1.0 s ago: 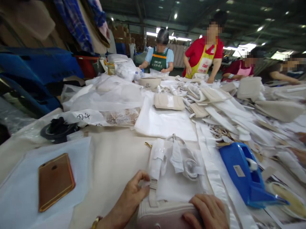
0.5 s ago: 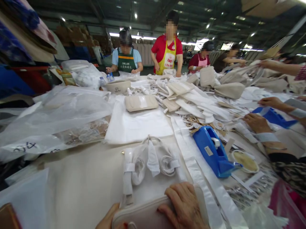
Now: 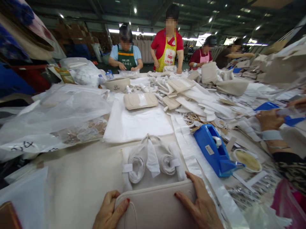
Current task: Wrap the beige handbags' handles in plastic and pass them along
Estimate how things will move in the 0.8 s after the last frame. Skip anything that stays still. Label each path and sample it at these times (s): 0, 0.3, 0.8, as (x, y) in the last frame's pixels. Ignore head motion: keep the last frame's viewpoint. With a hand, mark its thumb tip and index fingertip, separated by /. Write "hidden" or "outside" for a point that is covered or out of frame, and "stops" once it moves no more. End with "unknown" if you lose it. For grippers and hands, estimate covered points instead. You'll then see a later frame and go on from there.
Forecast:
beige handbag with wrapped straps: (155, 198) (154, 194) (156, 192)
left hand: (127, 194)/(128, 201) (129, 188)/(131, 196) (126, 191)/(126, 191)
right hand: (183, 188)/(188, 172) (179, 184)/(184, 170) (171, 199)/(156, 184)

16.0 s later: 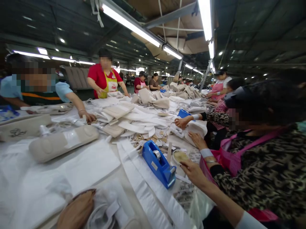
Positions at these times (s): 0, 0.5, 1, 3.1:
beige handbag with wrapped straps: hidden (98, 209) (102, 204) hidden
right hand: (182, 165)/(177, 164) (180, 162)/(179, 158) (140, 175)/(141, 175) (124, 171)/(121, 172)

